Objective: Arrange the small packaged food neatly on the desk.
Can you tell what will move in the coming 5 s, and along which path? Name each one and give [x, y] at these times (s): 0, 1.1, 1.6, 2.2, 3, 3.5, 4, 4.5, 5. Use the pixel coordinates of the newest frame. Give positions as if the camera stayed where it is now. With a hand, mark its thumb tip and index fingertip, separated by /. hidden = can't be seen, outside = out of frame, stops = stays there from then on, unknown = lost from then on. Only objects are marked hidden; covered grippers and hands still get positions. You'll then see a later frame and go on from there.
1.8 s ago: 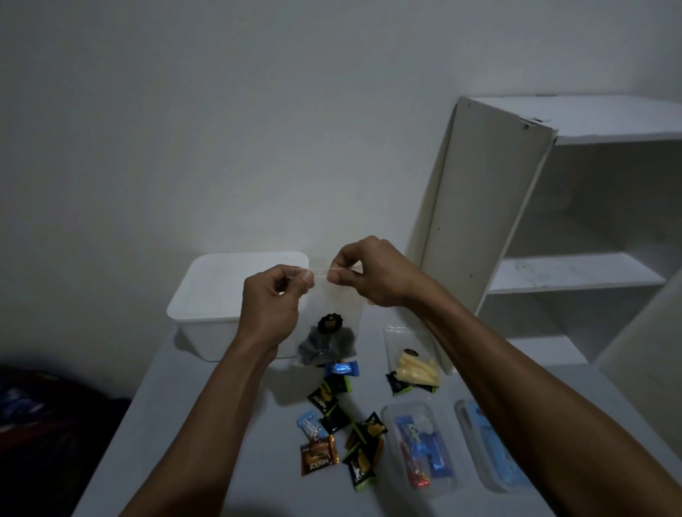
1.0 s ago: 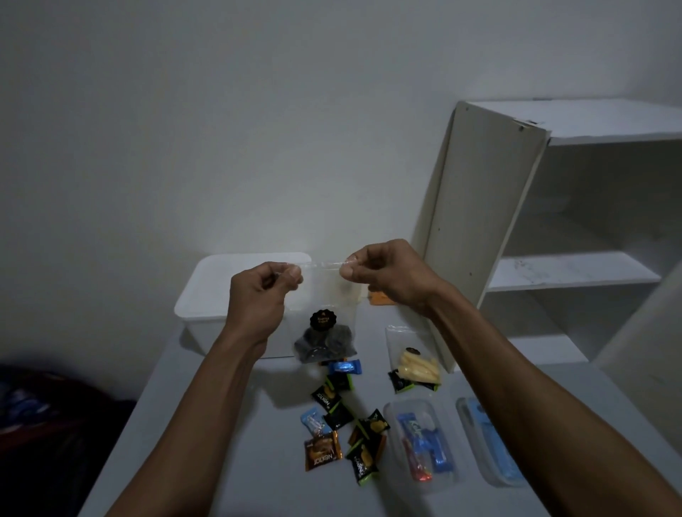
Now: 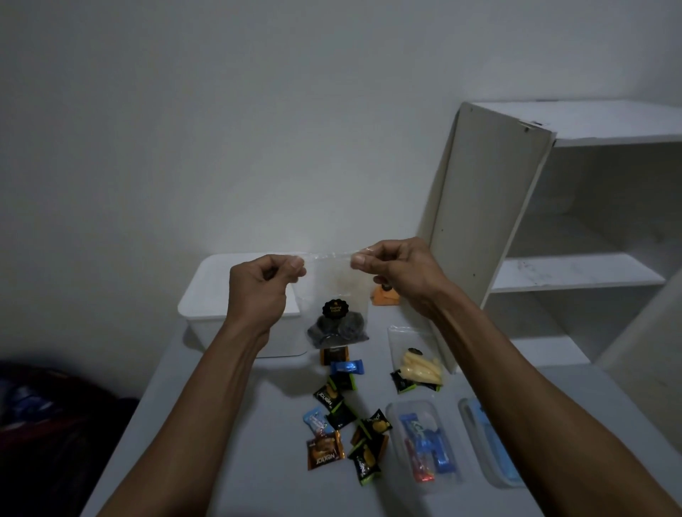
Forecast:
clear pouch of dark snacks: [336, 302] [322, 324] [333, 313] [324, 314] [320, 318] [376, 248] [404, 195] [402, 220] [383, 307]
left hand: [298, 258]/[301, 264] [324, 281]/[321, 280] [312, 279]/[315, 296] [318, 298]/[319, 311] [305, 292]/[307, 295] [345, 296]/[344, 295] [375, 261]/[374, 261] [378, 268]/[379, 266] [385, 292]/[378, 295]
right hand: [355, 259]/[357, 263] [335, 275]/[334, 290] [330, 281]/[333, 296] [332, 297]/[332, 308] [363, 294]/[363, 296] [401, 297]/[399, 302] [413, 258]/[413, 263] [412, 268]/[411, 269] [412, 303]/[414, 303]

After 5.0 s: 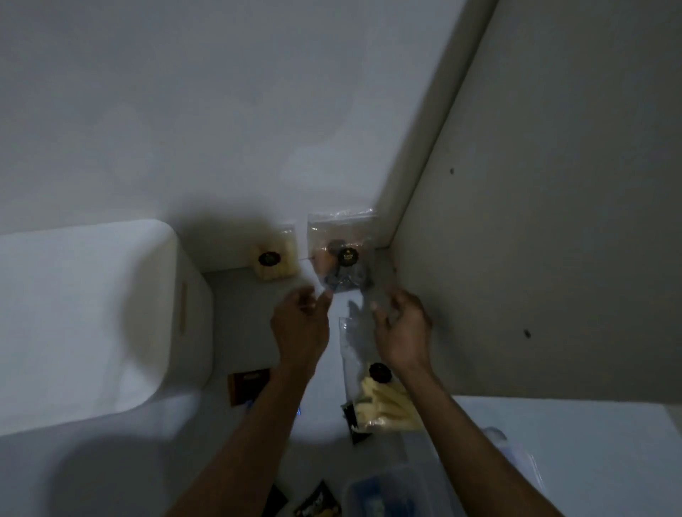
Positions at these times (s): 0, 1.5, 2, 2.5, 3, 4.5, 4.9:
clear pouch of yellow sticks: [382, 381] outside outside hidden hidden hidden hidden
left hand: [329, 288]/[318, 288] outside unknown
right hand: [378, 303]/[382, 298] outside unknown

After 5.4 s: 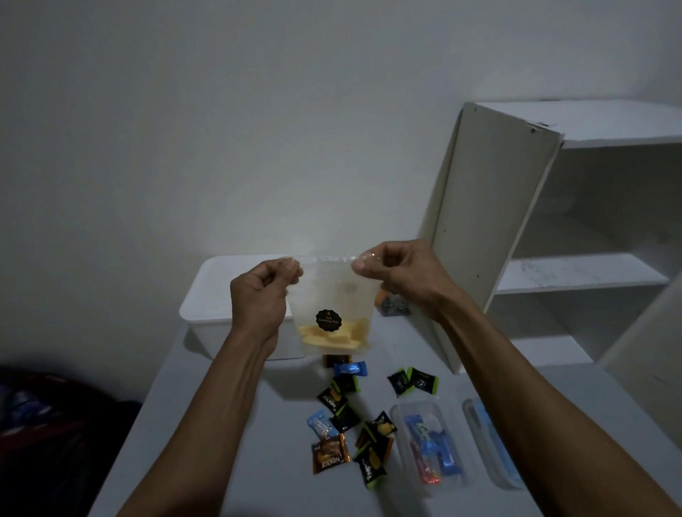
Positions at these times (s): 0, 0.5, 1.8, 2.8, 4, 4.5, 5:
clear pouch of yellow sticks: [330, 309] [329, 317] [317, 320] [363, 351] [352, 300] [353, 290] [353, 291]
left hand: [294, 262]/[298, 263] [309, 268]/[313, 268] [312, 287]/[316, 303] [336, 314]/[332, 308] [335, 271]/[332, 273] [340, 264]/[330, 267] [260, 296]/[248, 285]
right hand: [356, 264]/[360, 268] [338, 251]/[340, 272] [331, 299]/[331, 311] [401, 316]/[401, 318] [373, 269]/[374, 267] [373, 271]/[379, 268] [325, 284]/[332, 283]

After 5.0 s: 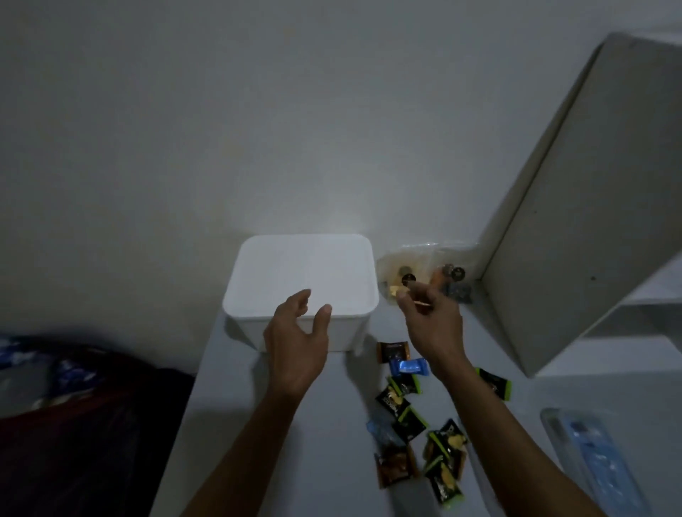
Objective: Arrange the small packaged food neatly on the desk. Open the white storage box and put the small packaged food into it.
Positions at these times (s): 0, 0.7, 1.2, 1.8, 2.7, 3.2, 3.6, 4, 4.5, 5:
white storage box lid: [303, 274] [303, 277] [305, 282] [287, 351] [290, 444] [294, 442] [293, 421] stops
left hand: [325, 307]/[308, 290] [261, 279]/[235, 270] [261, 286]/[232, 268] [213, 385]/[175, 341] [232, 484]/[202, 439] [240, 491]/[209, 443] [241, 484]/[221, 448] [324, 431]/[309, 395] [434, 300]/[414, 279] [407, 258]/[389, 244]
right hand: [403, 290]/[407, 285] [352, 272]/[376, 259] [349, 272]/[375, 261] [341, 368]/[384, 335] [326, 463]/[365, 438] [327, 466]/[364, 438] [346, 481]/[370, 450] [420, 454]/[426, 432] [487, 300]/[490, 293] [481, 257]/[488, 245]

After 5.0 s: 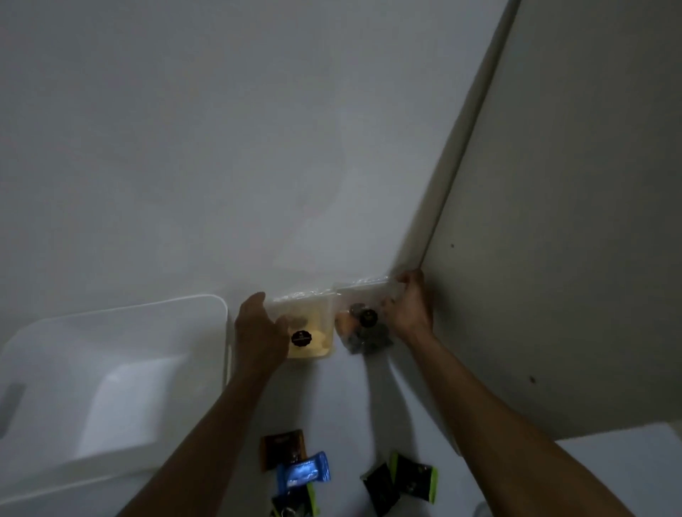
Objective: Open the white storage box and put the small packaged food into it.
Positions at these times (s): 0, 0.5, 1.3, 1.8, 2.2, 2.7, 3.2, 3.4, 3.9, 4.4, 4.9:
clear pouch of dark snacks: [367, 316] [366, 325] [338, 328] [85, 383] [180, 357] [201, 358] [202, 365] stops
clear pouch of yellow sticks: [303, 329] [304, 335] [207, 346] [65, 347] [154, 328] [175, 339] [184, 334] stops
small pouch of orange snacks: [346, 320] [346, 320] [346, 320] [346, 320] [346, 320] [346, 320] [346, 320] [346, 320] [346, 320] [356, 310] [355, 312]
left hand: [286, 320]/[262, 299] [283, 319]/[281, 312] [122, 307]/[131, 308] outside [120, 302]/[120, 303] [149, 310]/[151, 315] [108, 319]/[105, 307] [92, 347]/[89, 331] [269, 333]/[261, 314] [285, 318]/[281, 309] [276, 319]/[275, 316]
right hand: [390, 303]/[399, 283] [384, 307]/[378, 292] [347, 280]/[337, 289] [33, 348]/[42, 337] [155, 333]/[166, 326] [189, 328]/[203, 321] [187, 336]/[209, 313] [231, 364]/[246, 344] [382, 328]/[387, 313] [375, 299]/[374, 290] [375, 297]/[377, 298]

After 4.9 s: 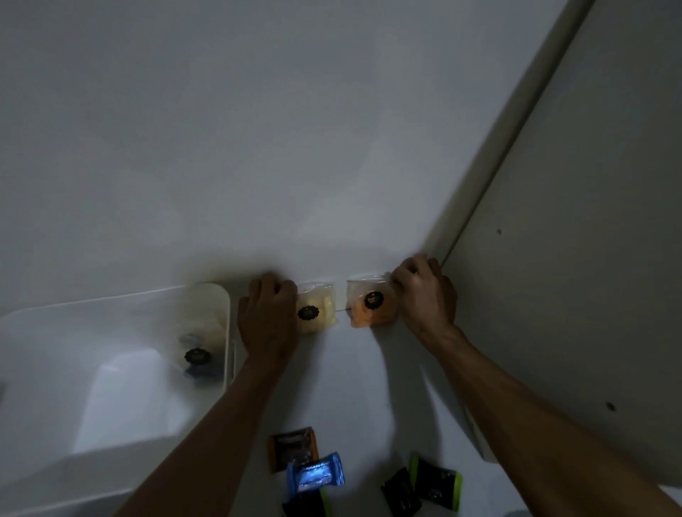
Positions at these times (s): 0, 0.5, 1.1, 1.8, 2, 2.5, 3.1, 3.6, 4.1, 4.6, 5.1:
small pouch of pale yellow snacks: [311, 309] [314, 318] [243, 358] [11, 393] [103, 379] [180, 378] [183, 380] [183, 380] [183, 380] hidden hidden
small pouch of orange snacks: [373, 302] [374, 312] [393, 340] [10, 497] [107, 432] [185, 409] [191, 414] [191, 414] [191, 414] hidden hidden
left hand: [286, 310]/[284, 306] [291, 325]/[294, 321] [192, 309]/[206, 310] outside [85, 350]/[78, 350] [170, 350]/[177, 344] [110, 385]/[105, 367] outside outside outside outside
right hand: [398, 287]/[400, 287] [403, 302]/[396, 290] [418, 286]/[410, 285] outside/[12, 407] [112, 400]/[123, 387] [189, 376]/[202, 374] [170, 401]/[183, 368] outside outside outside outside

